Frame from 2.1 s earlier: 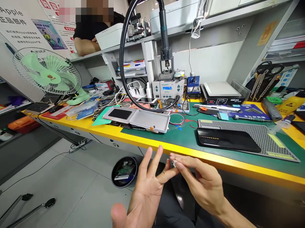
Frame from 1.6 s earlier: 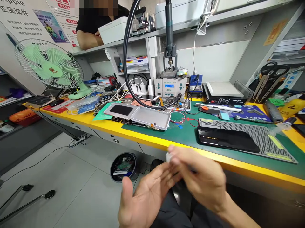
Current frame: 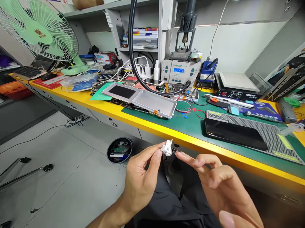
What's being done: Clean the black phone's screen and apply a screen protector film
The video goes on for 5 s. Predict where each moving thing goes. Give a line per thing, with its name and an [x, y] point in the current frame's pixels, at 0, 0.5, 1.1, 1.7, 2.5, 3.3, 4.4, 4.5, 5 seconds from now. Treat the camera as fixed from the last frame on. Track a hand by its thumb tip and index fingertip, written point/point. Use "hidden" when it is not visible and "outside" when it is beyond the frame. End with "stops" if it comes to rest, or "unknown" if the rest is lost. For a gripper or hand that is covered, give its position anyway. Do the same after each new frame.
crumpled stained white wipe: [167, 148] [173, 156] [187, 149] [225, 159] [246, 169] [204, 132] [196, 145] [194, 146] [191, 140]
left hand: [161, 153]/[168, 144] [177, 159]/[181, 161] [183, 156]/[192, 149] [211, 171]/[226, 162] [234, 174]/[253, 171] [196, 141]/[208, 131] [190, 150]/[200, 146] [188, 145]/[196, 145] [187, 135]/[197, 136]
right hand: [225, 220]/[207, 189] [215, 207]/[208, 196] [238, 165]/[226, 160] [246, 133]/[199, 128] [245, 134]/[200, 130] [267, 135]/[214, 133] [255, 139]/[200, 131] [249, 139]/[197, 132] [232, 141]/[198, 134]

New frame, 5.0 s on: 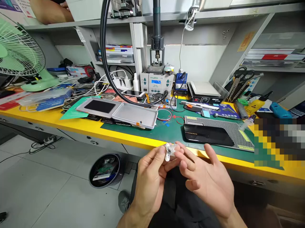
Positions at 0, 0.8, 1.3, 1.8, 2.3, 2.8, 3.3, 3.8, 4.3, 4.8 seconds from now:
crumpled stained white wipe: [170, 151] [170, 155] [169, 170] [170, 167] [176, 174] [176, 170] [168, 168] [170, 164] [186, 154] [169, 165]
left hand: [166, 147]/[175, 146] [167, 150]/[177, 149] [168, 162]/[171, 164] [168, 167]/[171, 172] [171, 172]/[178, 167] [162, 162]/[166, 174] [167, 167]/[168, 181] [169, 166]/[169, 177] [139, 155]/[169, 158] [127, 165]/[172, 166]
right hand: [206, 144]/[178, 143] [177, 164]/[173, 153] [174, 155]/[177, 167] [176, 153]/[178, 166] [177, 160]/[172, 172] [178, 159]/[170, 167] [171, 166]/[169, 174] [175, 159]/[171, 167] [191, 156]/[191, 155] [183, 174]/[168, 169]

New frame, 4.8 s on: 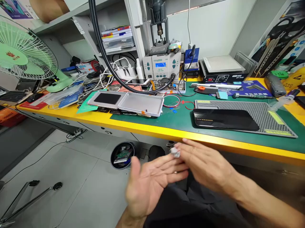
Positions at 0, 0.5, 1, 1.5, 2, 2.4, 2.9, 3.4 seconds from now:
crumpled stained white wipe: [175, 152] [177, 159] [188, 159] [154, 149] [166, 156] [184, 152] [218, 155] [186, 136]
left hand: [130, 151]/[177, 153] [118, 155]/[165, 139] [138, 166]/[164, 144] [150, 152]/[146, 149] [160, 157]/[155, 152] [177, 154]/[172, 149] [211, 160]/[230, 158] [181, 129]/[185, 133]
right hand: [190, 161]/[173, 156] [185, 165]/[178, 161] [187, 150]/[181, 157] [231, 136]/[227, 161] [234, 138]/[241, 165] [230, 139]/[234, 157] [228, 144]/[212, 149] [215, 139]/[197, 145]

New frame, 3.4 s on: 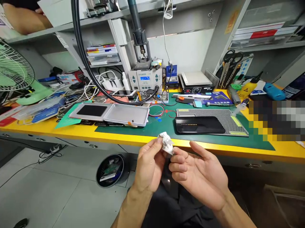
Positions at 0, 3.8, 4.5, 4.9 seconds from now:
clean white wipe: hidden [277, 123] [247, 168] [239, 169]
right hand: [190, 143]/[175, 150] outside [286, 162]/[277, 165] [272, 162]/[253, 161]

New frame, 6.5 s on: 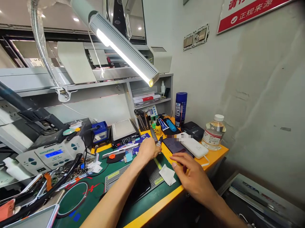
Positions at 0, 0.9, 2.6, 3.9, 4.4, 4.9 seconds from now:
clean white wipe: [167, 175] [167, 175] [167, 175] [167, 175] [169, 174] [134, 175]
yellow needle-tip squeeze bottle: [158, 130] [158, 130] [158, 130] [163, 127] [169, 130] [192, 169]
clear plastic syringe: [159, 145] [128, 158] hidden hidden hidden hidden
left hand: [161, 148]/[157, 147] [132, 157]/[130, 162] [151, 131]/[147, 131] [94, 196]/[97, 186] [160, 169]/[155, 170] [132, 174]/[129, 176]
right hand: [171, 162]/[168, 159] [163, 116]/[166, 117] [160, 109]/[163, 109] [157, 128]/[160, 127] [166, 128]/[170, 126] [186, 164]/[188, 159]

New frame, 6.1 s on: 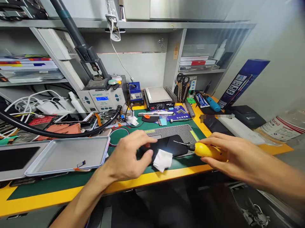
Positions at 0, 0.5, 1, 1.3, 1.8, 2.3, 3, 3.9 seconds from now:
clean white wipe: [163, 160] [168, 156] [162, 149] stops
yellow needle-tip squeeze bottle: [209, 151] [209, 146] [191, 144] [187, 142] [189, 143] [196, 142] [203, 107] [208, 105]
left hand: [150, 150]/[156, 144] [163, 151]/[159, 155] [137, 133]/[143, 130] [136, 134]/[142, 131] [138, 136]/[144, 133] [139, 137]/[144, 135] [147, 140]/[146, 144] [152, 164]/[157, 147]
right hand: [204, 154]/[200, 146] [204, 152]/[201, 143] [199, 145]/[188, 144] [198, 144]/[190, 145] [201, 143]/[190, 143] [196, 147]/[189, 142] [198, 104]/[201, 105] [201, 161]/[190, 153]

